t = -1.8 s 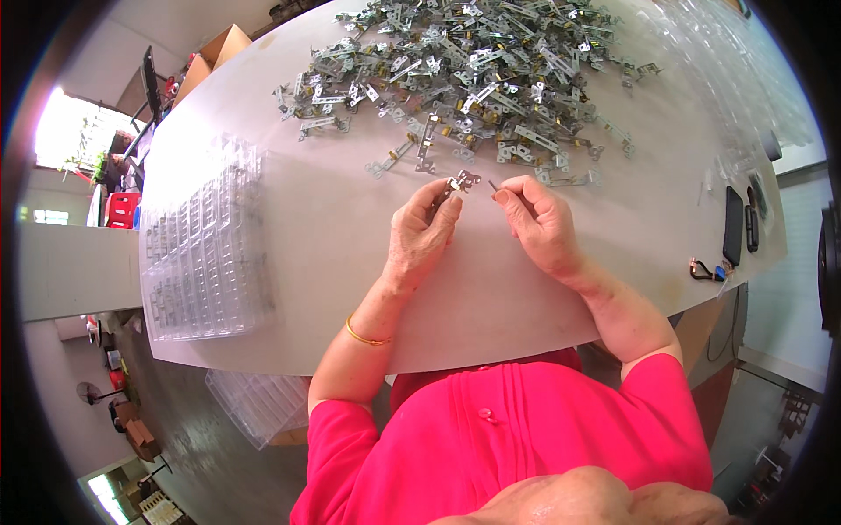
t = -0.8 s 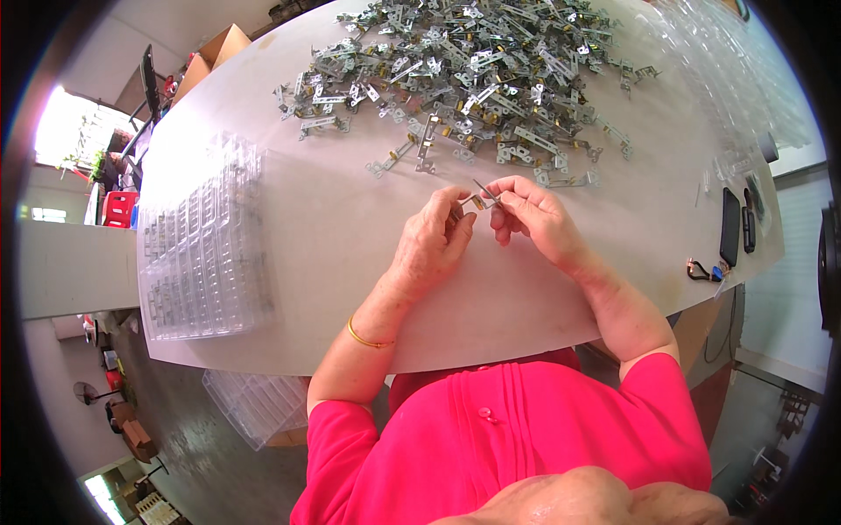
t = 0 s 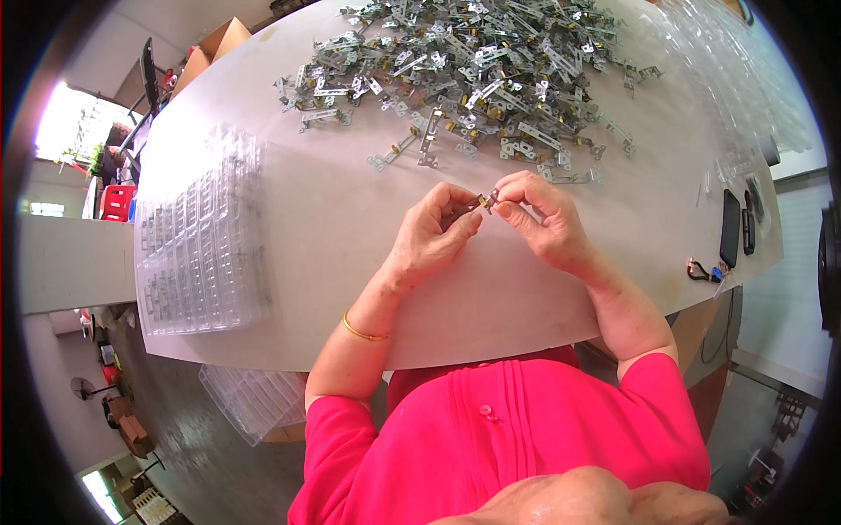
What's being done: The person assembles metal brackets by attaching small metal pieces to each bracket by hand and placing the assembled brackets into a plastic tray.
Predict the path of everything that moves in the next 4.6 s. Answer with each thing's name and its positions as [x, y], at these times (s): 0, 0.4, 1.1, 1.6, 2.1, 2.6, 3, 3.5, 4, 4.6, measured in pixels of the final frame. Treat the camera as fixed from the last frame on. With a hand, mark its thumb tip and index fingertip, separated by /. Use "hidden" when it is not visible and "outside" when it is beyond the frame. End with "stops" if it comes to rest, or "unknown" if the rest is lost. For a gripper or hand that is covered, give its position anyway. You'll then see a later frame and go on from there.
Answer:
silver metal bracket with brass fitting: [481, 202] [480, 176] [454, 206] [457, 203] [465, 213] [454, 207] [456, 210] [479, 218] [476, 220] [490, 214]
thin metal pin tool: [499, 198] [525, 161] [487, 197] [483, 201] [482, 210] [496, 185] [485, 196] [475, 195] [489, 190] [502, 178]
left hand: [477, 215]/[474, 202] [447, 190]/[459, 161] [449, 190]/[465, 209] [457, 196]/[465, 213] [475, 214]/[469, 217] [450, 190]/[462, 212] [453, 195]/[465, 215] [471, 223]/[468, 222] [478, 226]/[473, 219] [478, 229]/[490, 209]
right hand: [501, 208]/[502, 205] [530, 169]/[520, 171] [496, 209]/[495, 212] [495, 211]/[495, 201] [490, 220]/[488, 212] [503, 197]/[499, 202] [493, 205]/[493, 211] [494, 206]/[482, 206] [498, 200]/[494, 199] [507, 189]/[504, 187]

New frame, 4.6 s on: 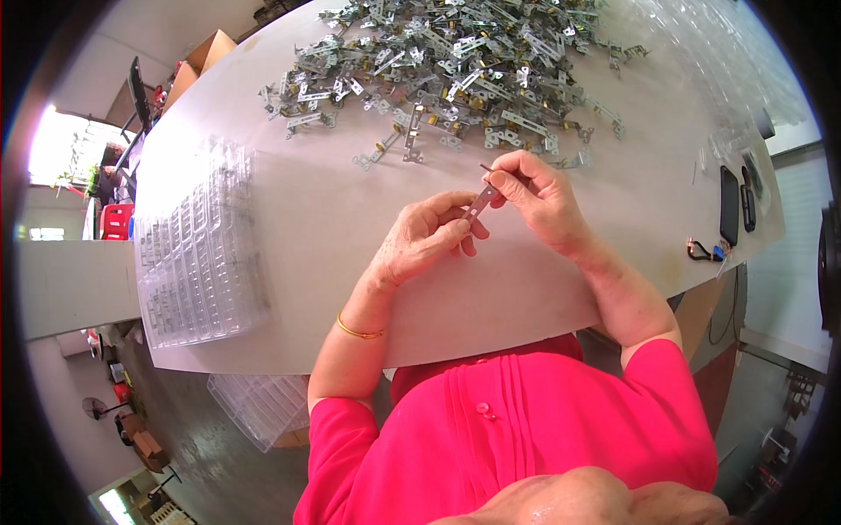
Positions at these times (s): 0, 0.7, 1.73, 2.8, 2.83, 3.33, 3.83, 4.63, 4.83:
silver metal bracket with brass fitting: [478, 205] [464, 182] [477, 202] [454, 187] [453, 184] [260, 196] [159, 300] [166, 298] hidden
thin metal pin tool: [488, 168] [469, 202] [486, 167] [483, 176] [484, 177] [491, 176] [486, 180] [492, 184] [477, 189]
left hand: [467, 221]/[479, 201] [465, 215]/[458, 170] [466, 215]/[475, 196] [448, 201]/[441, 188] [451, 199]/[443, 187] [259, 214]/[250, 211] [163, 300]/[163, 304] [172, 291]/[173, 296] [165, 276]/[166, 279]
right hand: [494, 178]/[491, 177] [480, 207]/[484, 207] [497, 175]/[490, 177] [486, 181]/[487, 185] [489, 182]/[490, 186] [494, 179]/[494, 184] [491, 182]/[493, 189] [495, 186]/[497, 194] [484, 192]/[483, 196]

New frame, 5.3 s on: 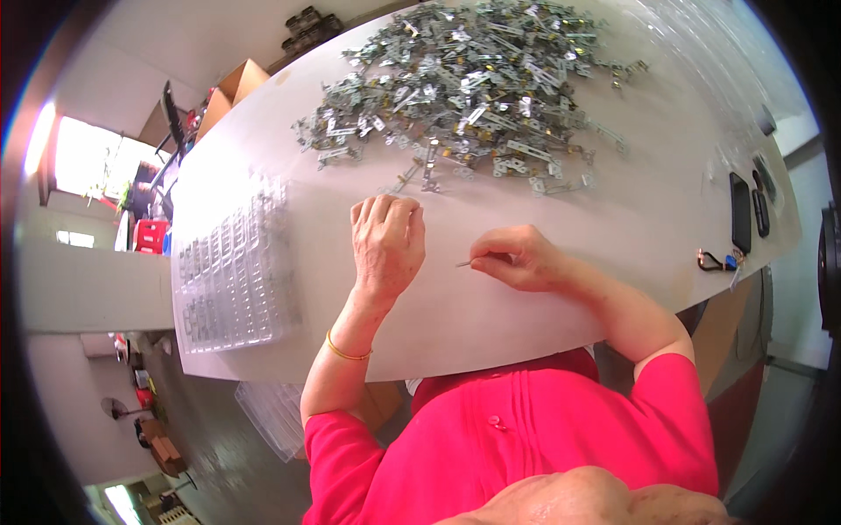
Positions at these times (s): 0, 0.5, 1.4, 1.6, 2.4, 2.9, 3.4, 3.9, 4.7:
silver metal bracket with brass fitting: [561, 186] [573, 184] [490, 233] [480, 228] [463, 216] [467, 212] [473, 210] [473, 215] [460, 215]
thin metal pin tool: [465, 264] [463, 339] [466, 329] [495, 241] [491, 197] [490, 203] [484, 207] [507, 179] [486, 203]
left hand: [415, 211]/[414, 209] [532, 205]/[538, 185] [448, 239]/[447, 234] [462, 227]/[453, 211] [463, 203]/[475, 213] [467, 205]/[473, 213] [477, 215]/[470, 211] [480, 220]/[480, 220] [457, 205]/[467, 210]
right hand: [477, 265]/[478, 261] [477, 334]/[475, 335] [477, 324]/[477, 326] [505, 245]/[500, 252] [501, 203]/[501, 211] [501, 210]/[502, 216] [493, 214]/[490, 203] [509, 194]/[509, 193] [492, 209]/[495, 217]

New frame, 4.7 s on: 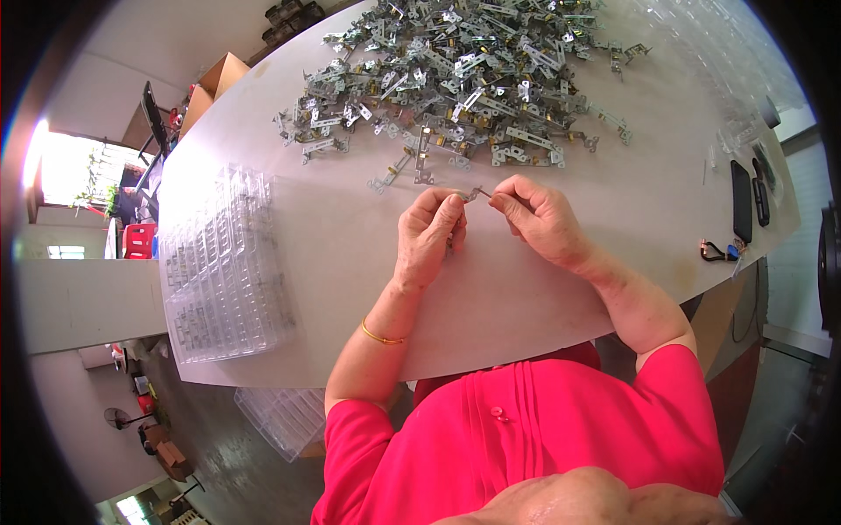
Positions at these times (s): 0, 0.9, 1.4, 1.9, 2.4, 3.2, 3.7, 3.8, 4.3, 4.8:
silver metal bracket with brass fitting: [461, 210] [487, 221] [472, 231] [475, 191] [457, 212] [477, 210] [476, 209] [459, 215] [460, 218] [487, 219]
thin metal pin tool: [486, 194] [511, 169] [495, 202] [522, 161] [487, 196] [483, 201] [504, 178] [495, 180] [485, 192] [479, 201]
left hand: [456, 197]/[466, 202] [486, 220]/[491, 226] [475, 205]/[491, 224] [462, 203]/[470, 163] [452, 194]/[474, 198] [476, 209]/[478, 207] [473, 205]/[481, 208] [453, 193]/[470, 203] [456, 197]/[473, 206] [492, 224]/[482, 208]
right hand: [493, 201]/[496, 209] [514, 179]/[511, 186] [499, 212]/[500, 203] [526, 163]/[523, 164] [498, 202]/[498, 202] [494, 210]/[494, 196] [508, 193]/[509, 188] [503, 193]/[503, 191] [496, 201]/[498, 201] [501, 202]/[491, 199]

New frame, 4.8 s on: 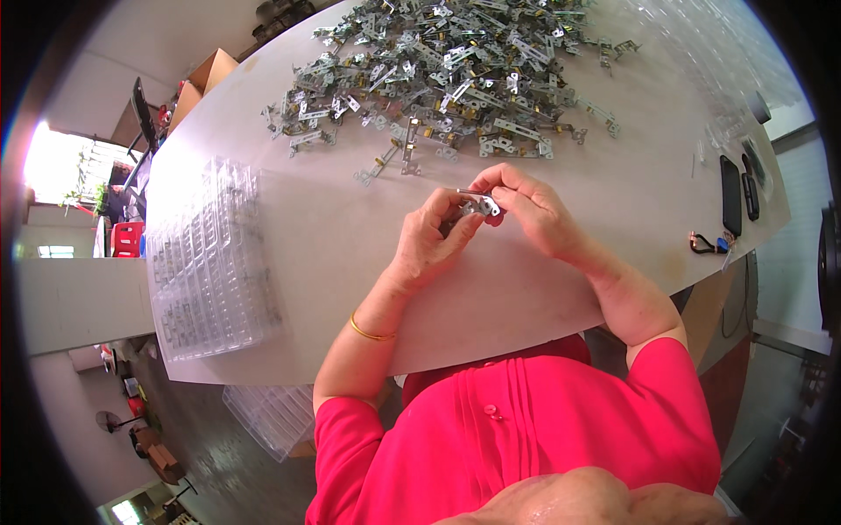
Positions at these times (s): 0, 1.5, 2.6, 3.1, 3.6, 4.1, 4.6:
silver metal bracket with brass fitting: [476, 206] [462, 177] [465, 202] [452, 224] stops
thin metal pin tool: [467, 192] [478, 183] [484, 167] [471, 186] [463, 198] [441, 199] [455, 196]
left hand: [480, 215]/[470, 200] [464, 206]/[444, 156] [450, 211]/[453, 209] [437, 189]/[435, 182] [459, 201]/[464, 192] [425, 182]/[428, 183] [440, 179]/[443, 182]
right hand: [490, 193]/[479, 190] [489, 191]/[493, 190] [493, 175]/[496, 184] [482, 192]/[480, 197] [476, 207]/[467, 204] [576, 478]/[510, 462] unknown

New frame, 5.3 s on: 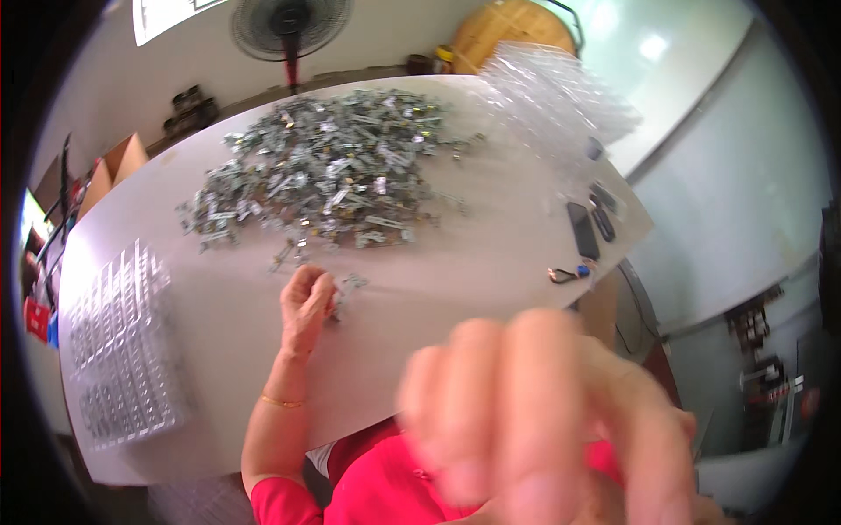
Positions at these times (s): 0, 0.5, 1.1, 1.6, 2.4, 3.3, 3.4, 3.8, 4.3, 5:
silver metal bracket with brass fitting: [343, 295] [343, 295] [343, 295] [343, 295] [351, 292] [308, 253] [278, 258] [85, 320] [83, 330] [90, 326]
thin metal pin tool: [336, 289] [336, 294] [336, 291] [349, 284] [373, 271] [373, 266] [361, 281] [306, 378] [285, 419] [286, 426]
left hand: [328, 274]/[329, 283] [325, 277]/[327, 281] [327, 275]/[330, 282] [325, 255]/[330, 261] [349, 302]/[334, 293] [323, 269]/[309, 269] [287, 266]/[272, 267] [90, 321]/[92, 331] [88, 326]/[86, 337] [95, 324]/[93, 333]
right hand: [641, 469]/[614, 500] outside [384, 520]/outside [363, 254]/[358, 248] [378, 274]/[379, 273] [383, 269]/[384, 273] [373, 278]/[375, 281] [317, 369]/[315, 365] [294, 413]/[290, 409] [296, 419]/[292, 415]

